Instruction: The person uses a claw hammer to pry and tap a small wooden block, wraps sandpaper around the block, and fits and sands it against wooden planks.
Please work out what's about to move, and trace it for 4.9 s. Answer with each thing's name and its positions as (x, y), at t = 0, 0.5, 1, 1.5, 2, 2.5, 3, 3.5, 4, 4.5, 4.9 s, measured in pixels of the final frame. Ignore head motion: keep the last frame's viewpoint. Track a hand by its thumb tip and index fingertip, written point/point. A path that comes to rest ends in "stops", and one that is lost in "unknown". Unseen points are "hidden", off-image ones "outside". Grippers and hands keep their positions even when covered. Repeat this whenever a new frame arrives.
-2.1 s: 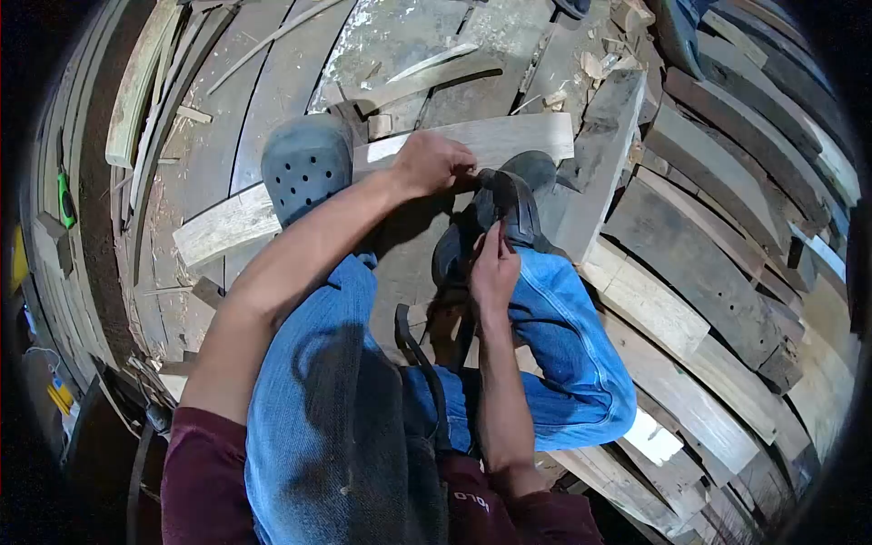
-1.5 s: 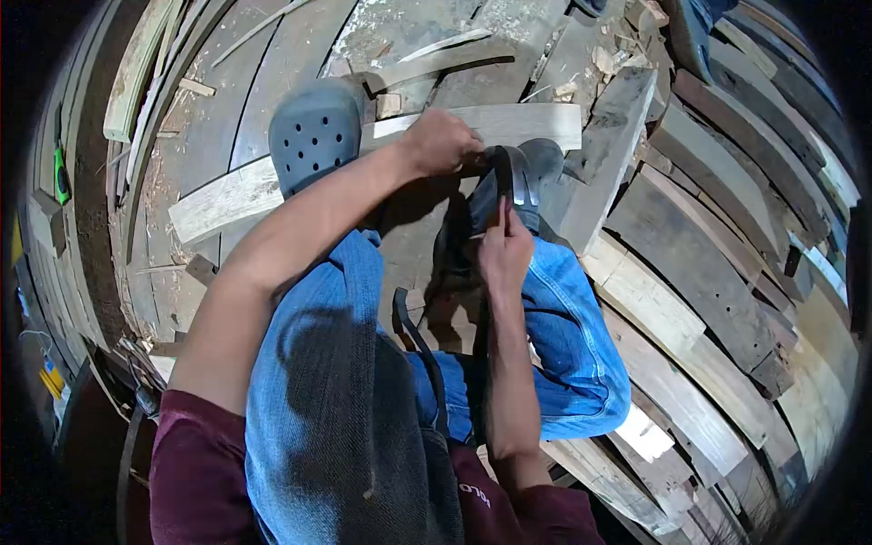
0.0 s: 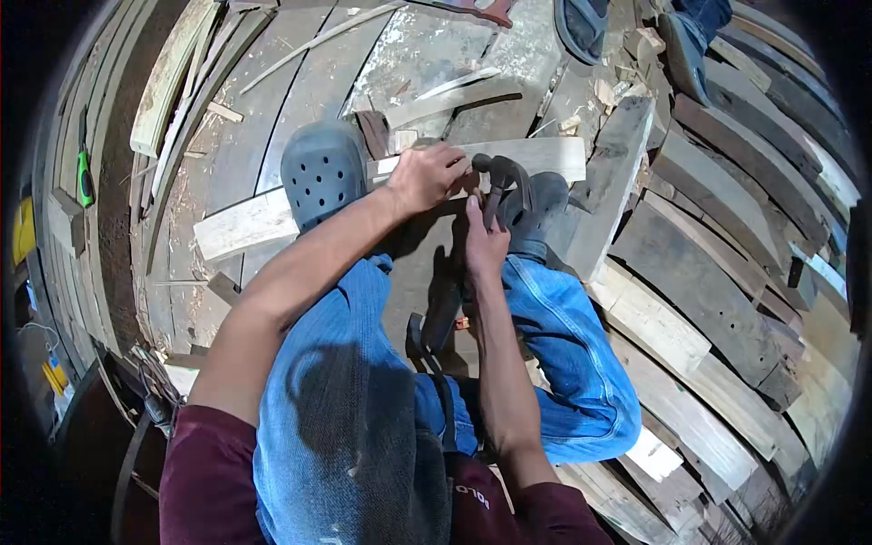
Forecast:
claw hammer: (500, 180) (506, 201) (492, 188) (502, 193) (494, 194) (486, 198) (490, 210) (492, 206) (500, 200) (486, 185) (493, 193)
left hand: (460, 178)/(467, 161) (464, 178)/(469, 162) (457, 180)/(464, 162) (457, 184)/(461, 166) (450, 191)/(455, 178) (453, 190)/(462, 175) (453, 191)/(462, 174) (455, 188)/(462, 171) (448, 180)/(455, 147) stops
right hand: (472, 200)/(471, 200) (480, 225)/(480, 222) (485, 223)/(482, 219) (482, 221)/(485, 223) (474, 227)/(474, 228) (469, 236)/(471, 232) (462, 244)/(469, 235) (476, 235)/(474, 236) (486, 229)/(481, 246) (473, 224)/(469, 236) (465, 230)/(465, 236)

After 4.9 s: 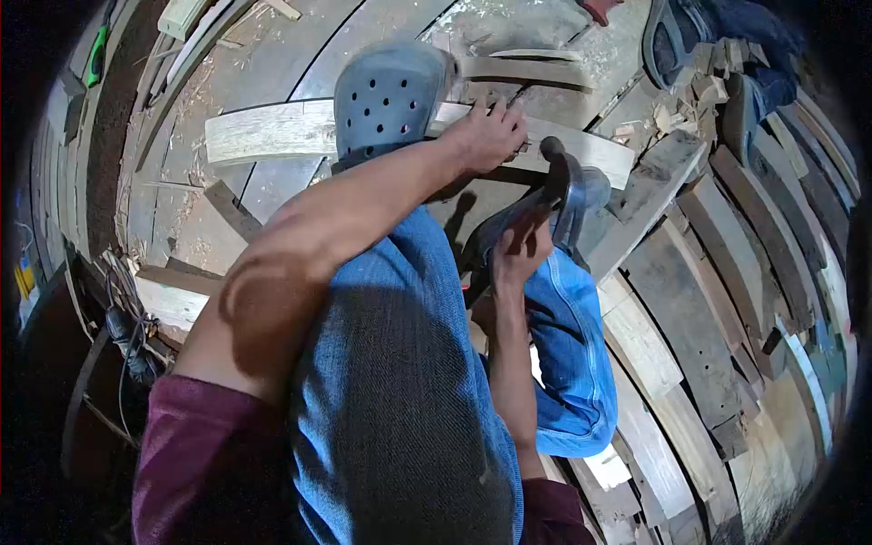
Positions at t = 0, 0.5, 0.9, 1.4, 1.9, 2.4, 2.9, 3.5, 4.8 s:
claw hammer: (561, 177) (557, 172) (556, 172) (559, 172) (547, 171) (544, 172) (546, 175) (542, 171) (563, 201)
left hand: (500, 144)/(520, 113) (501, 144)/(517, 118) (500, 141)/(519, 116) (502, 144)/(516, 120) (503, 144)/(519, 121) (504, 142)/(516, 120) (503, 144)/(513, 122) (504, 141)/(515, 122) (517, 151)/(521, 126)
right hand: (525, 204)/(517, 209) (528, 203)/(523, 207) (526, 203)/(522, 207) (529, 204)/(520, 204) (527, 198)/(523, 200) (522, 200)/(521, 202) (524, 198)/(522, 202) (520, 199)/(519, 200) (543, 217)/(516, 234)

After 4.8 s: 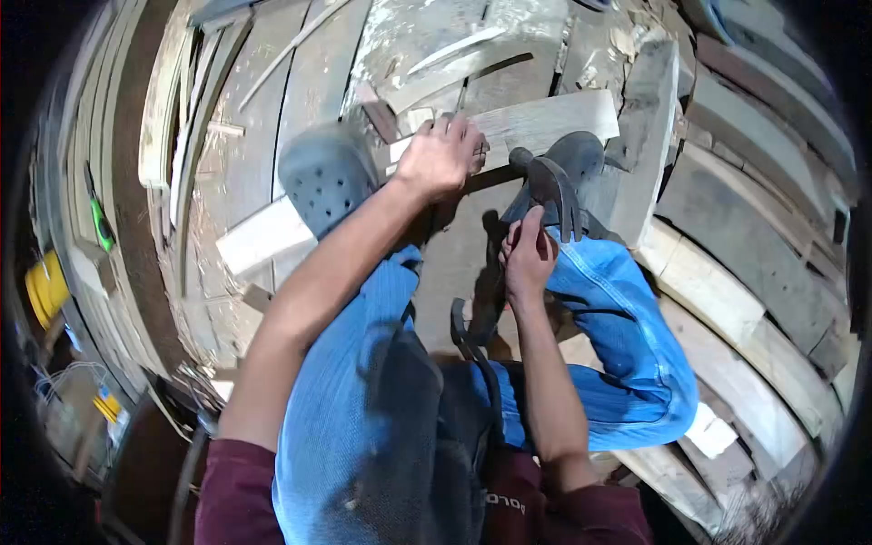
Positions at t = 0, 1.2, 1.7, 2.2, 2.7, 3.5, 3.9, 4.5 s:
claw hammer: (542, 184) (542, 171) (534, 170) (532, 170) (527, 168) (561, 173) (568, 174) (573, 174)
small wooden block in a metal sleeve: (477, 157) (434, 211) (479, 214) (471, 199) (468, 229) hidden hidden (495, 169)
left hand: (478, 156)/(470, 129) (469, 218)/(432, 153) (482, 183)/(489, 141) (510, 215)/(479, 120) (508, 207)/(476, 69) unknown
right hand: (527, 209)/(510, 238) (518, 198)/(507, 215) (507, 199)/(498, 198) (508, 195)/(495, 202) (501, 203)/(495, 202) (531, 204)/(505, 227) (535, 207)/(511, 224) (557, 200)/(529, 228)

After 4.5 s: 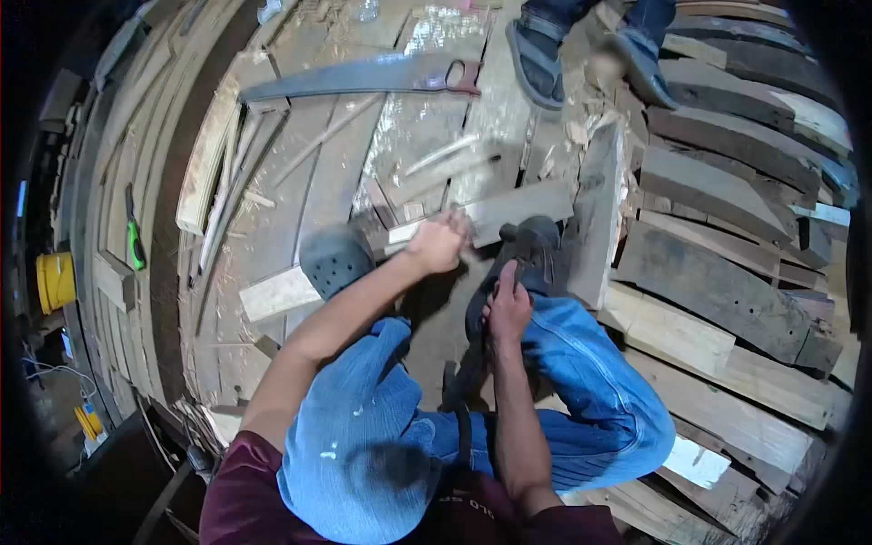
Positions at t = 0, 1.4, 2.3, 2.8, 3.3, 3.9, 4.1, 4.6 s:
claw hammer: (520, 245) (490, 223) (472, 228) (495, 222) (495, 222) (490, 233) stops
small wooden block in a metal sleeve: (467, 249) (465, 232) (464, 235) stops
left hand: (463, 242)/(465, 219) (451, 239)/(450, 207) (461, 250)/(446, 207) stops
right hand: (508, 266)/(490, 290) (482, 253)/(484, 272) (468, 251)/(472, 276) (489, 252)/(490, 274) (491, 250)/(488, 276) (478, 264)/(486, 281) stops

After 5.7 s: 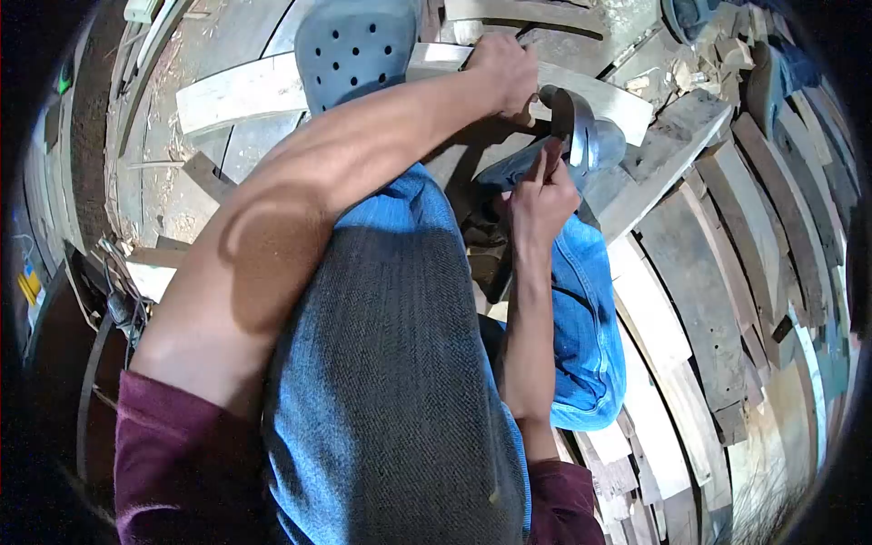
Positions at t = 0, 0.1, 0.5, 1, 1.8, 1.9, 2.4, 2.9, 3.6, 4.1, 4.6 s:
claw hammer: (567, 120) (578, 123) (582, 123) (575, 123) (573, 116) (584, 119) (574, 122) (573, 121) (591, 125) (594, 122) (617, 144)
left hand: (512, 96)/(515, 52) (515, 99)/(514, 52) (520, 101)/(514, 52) (517, 108)/(516, 55) (525, 115)/(514, 55) (527, 115)/(513, 54) (524, 113)/(516, 56) (516, 105)/(517, 48) (521, 109)/(516, 47) (526, 117)/(514, 56) (526, 116)/(515, 56)
right hand: (545, 146)/(533, 166) (543, 148)/(531, 168) (541, 150)/(532, 170) (536, 158)/(527, 175) (546, 145)/(536, 168) (554, 145)/(538, 164) (542, 156)/(531, 166) (544, 148)/(532, 162) (540, 164)/(538, 168) (548, 165)/(547, 160) (570, 181)/(575, 165)

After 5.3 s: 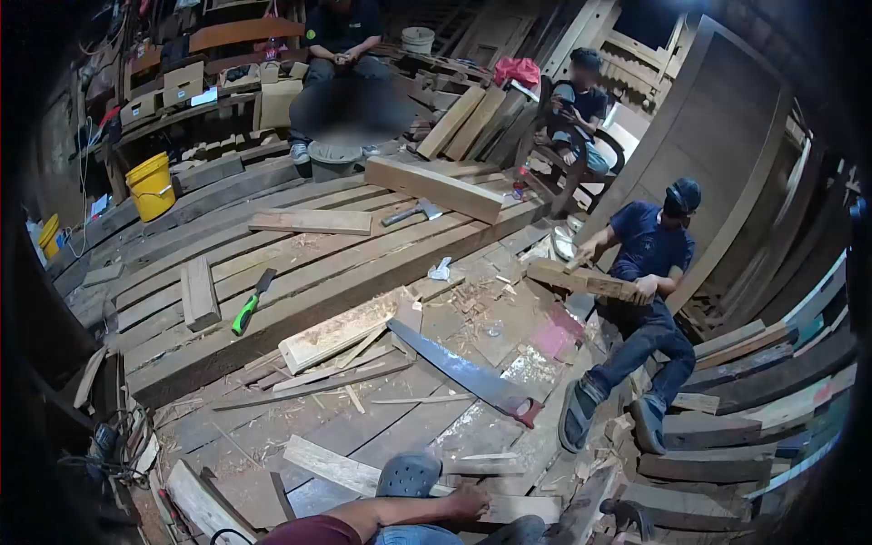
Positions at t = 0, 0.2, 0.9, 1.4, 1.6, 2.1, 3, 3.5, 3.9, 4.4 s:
claw hammer: (627, 515) (652, 515) (681, 494) (677, 487) (677, 490) (677, 491) (669, 480) (630, 469) (571, 479) (563, 485)
small wooden block in a metal sleeve: hidden hidden (627, 490) (615, 497) (617, 502) (625, 508) (614, 503) (539, 484) (528, 493) (518, 488)
left hand: (485, 513)/(481, 501) (489, 508)/(487, 502) (609, 499)/(635, 471) (607, 501)/(623, 477) (614, 507)/(623, 483) (620, 513)/(633, 493) (616, 513)/(629, 486) (565, 448)/(566, 452) (549, 455)/(551, 466) (537, 449)/(538, 461)
right hand: (570, 520)/(574, 512) (591, 534)/(601, 521) (617, 510)/(643, 487) (608, 512)/(627, 477) (612, 515)/(628, 484) (619, 519)/(631, 489) (605, 516)/(624, 489) (585, 494)/(589, 484) (544, 500)/(539, 501) (529, 507)/(530, 505)

